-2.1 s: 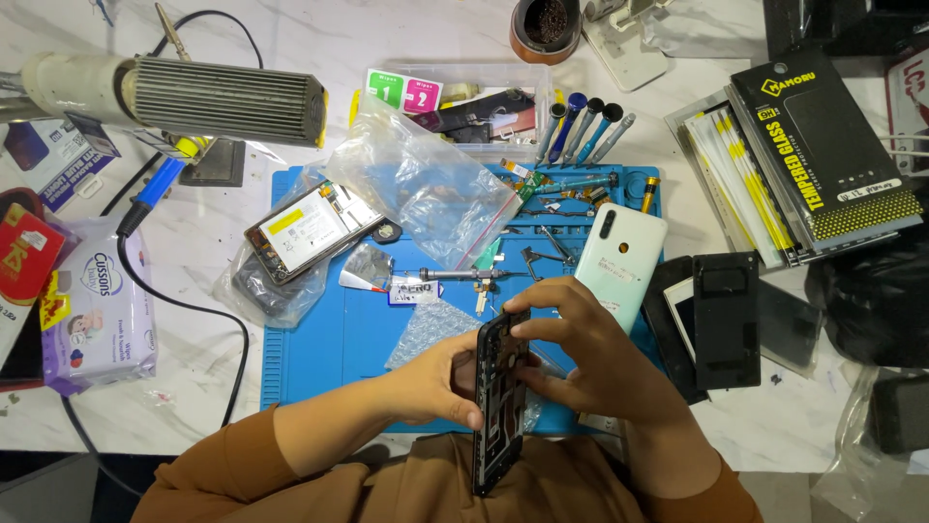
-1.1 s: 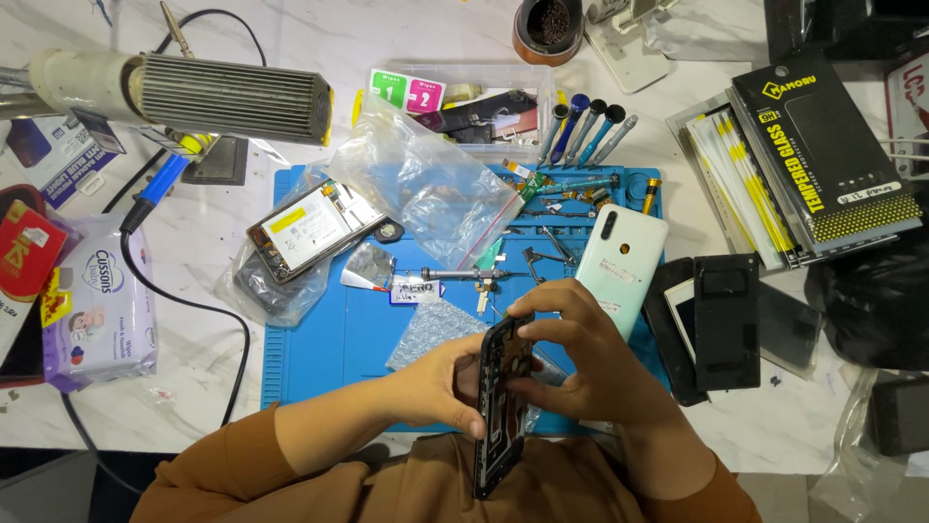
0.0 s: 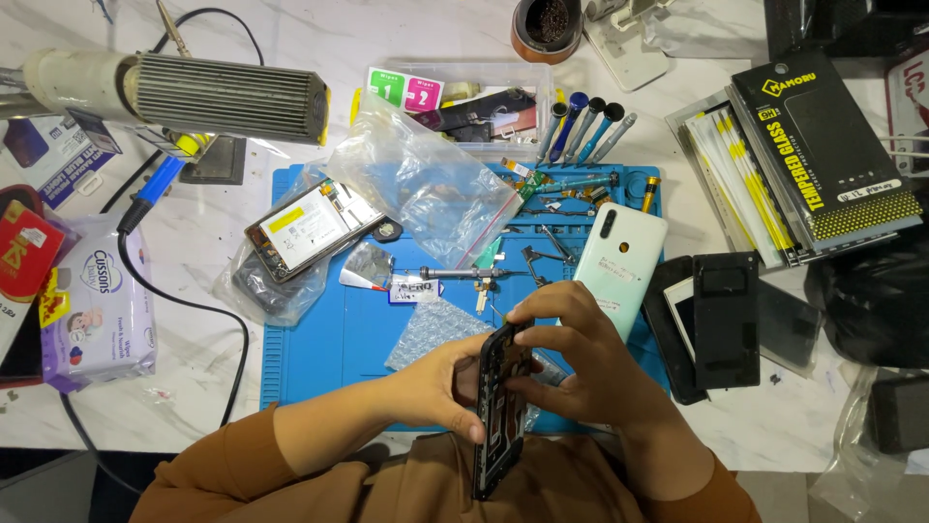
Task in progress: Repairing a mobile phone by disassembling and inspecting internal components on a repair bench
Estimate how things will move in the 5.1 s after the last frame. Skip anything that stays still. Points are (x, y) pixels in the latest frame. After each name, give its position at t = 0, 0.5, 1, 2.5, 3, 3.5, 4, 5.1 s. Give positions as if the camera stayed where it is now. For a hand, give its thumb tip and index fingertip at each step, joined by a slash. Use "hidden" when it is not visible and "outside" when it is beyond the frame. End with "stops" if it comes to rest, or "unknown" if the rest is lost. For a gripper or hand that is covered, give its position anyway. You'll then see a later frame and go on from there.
left hand: (477, 429)/(526, 351) (479, 429)/(528, 355) (483, 428)/(533, 351) (460, 425)/(529, 350) (458, 431)/(528, 361) (465, 428)/(522, 362) stops
right hand: (504, 379)/(518, 343) (501, 376)/(527, 342) (507, 379)/(524, 337) (532, 357)/(555, 332) (516, 371)/(557, 344) (518, 366)/(558, 346) (521, 365)/(556, 342) (510, 366)/(522, 321)

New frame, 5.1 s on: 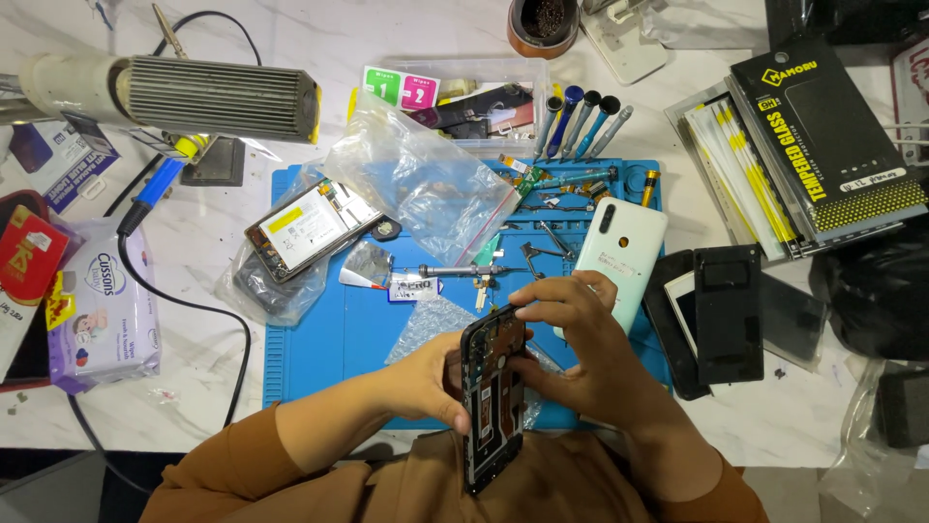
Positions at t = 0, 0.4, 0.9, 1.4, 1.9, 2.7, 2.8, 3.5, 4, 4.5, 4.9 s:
black opened phone chassis with exposed internals: (493, 400) (487, 403) (484, 408) (485, 410) (483, 414) (485, 416) (484, 416) (487, 419) (486, 423) stops
left hand: (462, 422)/(524, 338) (451, 422)/(518, 350) (456, 418)/(516, 360) (458, 425)/(522, 363) (457, 422)/(519, 367) (467, 438)/(529, 349) (468, 438)/(529, 349) (469, 448)/(529, 370) (473, 451)/(533, 368) (454, 446)/(530, 375) (451, 449)/(532, 376)
right hand: (508, 364)/(520, 318) (499, 369)/(485, 343) (498, 370)/(487, 341) (501, 369)/(493, 351) (493, 372)/(481, 341) (505, 380)/(497, 349) (506, 378)/(497, 352) (509, 387)/(505, 370) (511, 379)/(509, 373) (528, 349)/(506, 329) (514, 354)/(513, 348)

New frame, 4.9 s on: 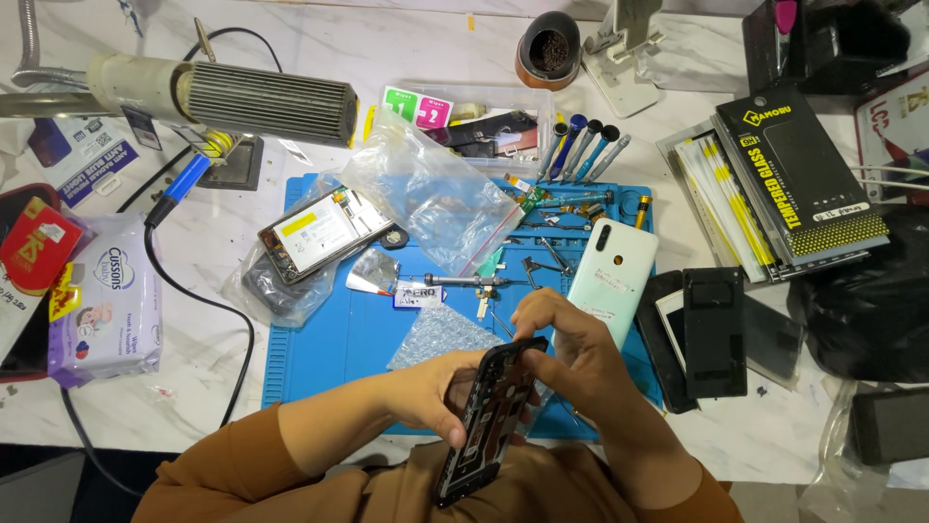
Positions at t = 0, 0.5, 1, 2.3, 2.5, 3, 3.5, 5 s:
left hand: (459, 438)/(533, 376) (447, 425)/(531, 378) (444, 416)/(527, 381) (449, 422)/(533, 380) (448, 419)/(531, 384) (477, 419)/(535, 370) (484, 427)/(535, 375) (482, 425)/(535, 367)
right hand: (522, 349)/(520, 344) (525, 352)/(510, 331) (511, 361)/(501, 344) (503, 367)/(500, 360) (506, 368)/(501, 359) (513, 358)/(509, 328) (517, 359)/(516, 348) (515, 362)/(509, 345)

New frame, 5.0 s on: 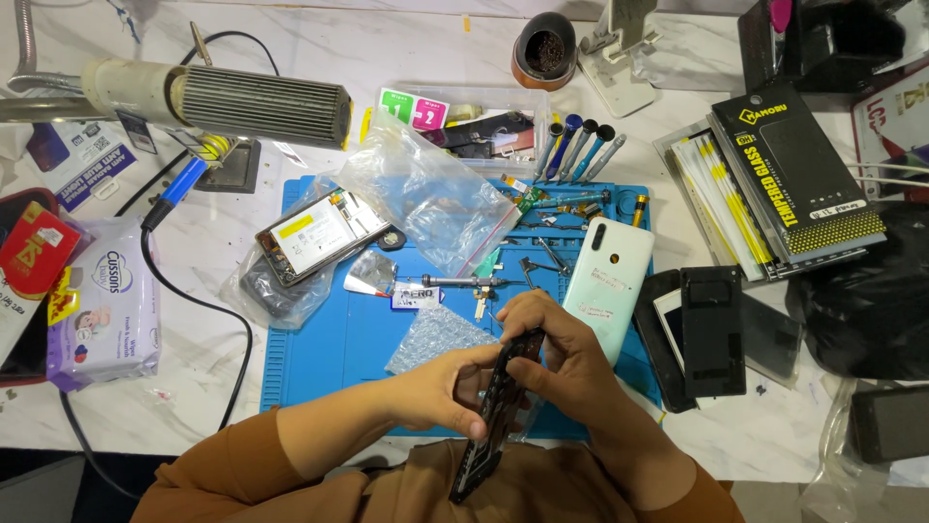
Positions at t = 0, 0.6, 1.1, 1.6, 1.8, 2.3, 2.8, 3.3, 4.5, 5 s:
black opened phone chassis with exposed internals: (496, 413) (489, 411) (479, 343) (472, 340) (472, 340) (474, 342) (473, 342) (476, 343) (476, 344) (480, 352)
left hand: (479, 424)/(533, 367) (463, 420)/(527, 374) (484, 376)/(479, 288) (476, 389)/(465, 286) (472, 393)/(464, 289) (476, 394)/(465, 291) (476, 394)/(467, 293) (474, 397)/(468, 291) (480, 399)/(466, 292) (475, 372)/(482, 294)
right hand: (512, 362)/(506, 344) (512, 351)/(503, 335) (488, 359)/(486, 352) (482, 367)/(487, 367) (482, 370)/(488, 369) (484, 372)/(491, 372) (482, 372)/(492, 376) (483, 375)/(493, 379) (482, 377)/(495, 379) (482, 358)/(486, 358)

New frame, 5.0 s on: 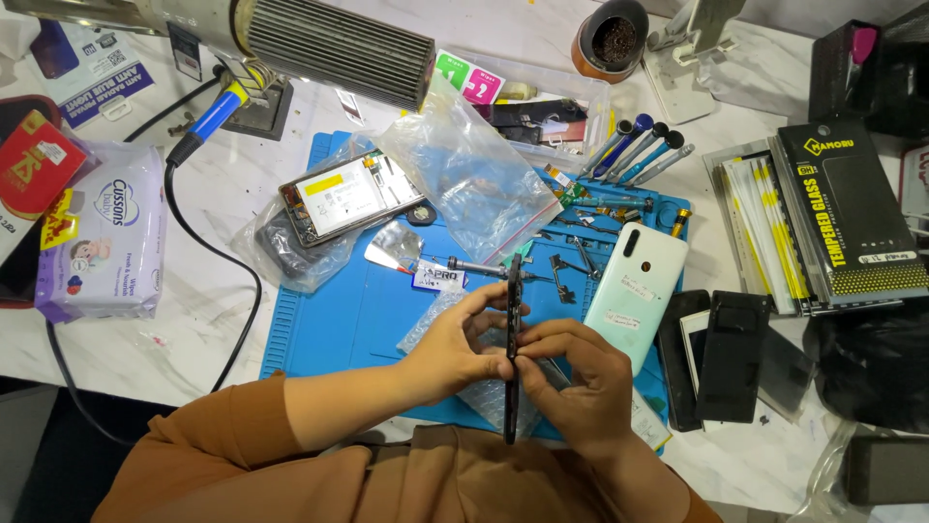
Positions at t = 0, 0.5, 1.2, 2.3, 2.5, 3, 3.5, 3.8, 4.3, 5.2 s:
black opened phone chassis with exposed internals: (512, 349) (512, 351) (512, 354) (509, 384) (508, 386) (511, 386) (515, 382) (514, 381) (514, 376) (511, 362)
left hand: (506, 369)/(514, 287) (505, 369)/(516, 292) (498, 365)/(522, 295) (472, 376)/(535, 353) (474, 379)/(537, 353) (478, 386)/(545, 347) (482, 386)/(544, 342) (481, 381)/(542, 341) (486, 382)/(543, 335) (482, 368)/(532, 304)
right hand: (518, 356)/(523, 357) (518, 358)/(524, 349) (530, 353)/(530, 339) (541, 370)/(524, 356) (538, 372)/(519, 356) (531, 371)/(512, 355) (544, 369)/(524, 352) (546, 366)/(523, 350) (520, 367)/(512, 355) (525, 372)/(502, 361)

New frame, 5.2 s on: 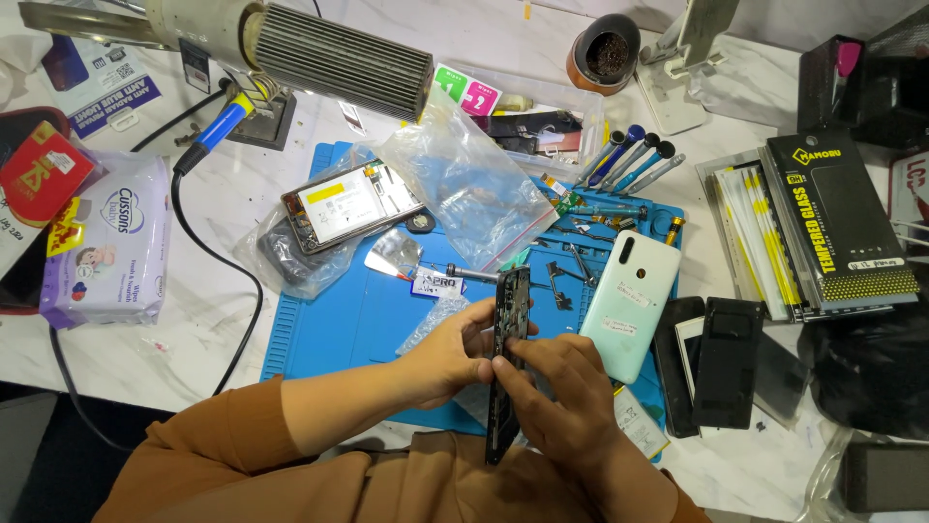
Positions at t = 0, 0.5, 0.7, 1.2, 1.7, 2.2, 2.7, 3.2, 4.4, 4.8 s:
black opened phone chassis with exposed internals: (507, 365) (506, 360) (506, 359) (504, 353) (504, 352) (505, 351) (505, 349) (501, 349) (467, 357) (463, 363)
left hand: (479, 370)/(528, 309) (486, 369)/(521, 301) (486, 373)/(518, 299) (483, 371)/(516, 288) (485, 372)/(510, 293) (490, 368)/(510, 293) (506, 363)/(510, 295) (470, 331)/(535, 312) (424, 356)/(519, 298) (412, 360)/(524, 310)
right hand: (520, 374)/(498, 363) (510, 373)/(498, 361) (495, 373)/(498, 360) (522, 377)/(503, 359) (529, 373)/(512, 352) (537, 361)/(522, 338) (509, 369)/(499, 348) (562, 355)/(564, 341) (529, 363)/(533, 338) (506, 402)/(526, 361)

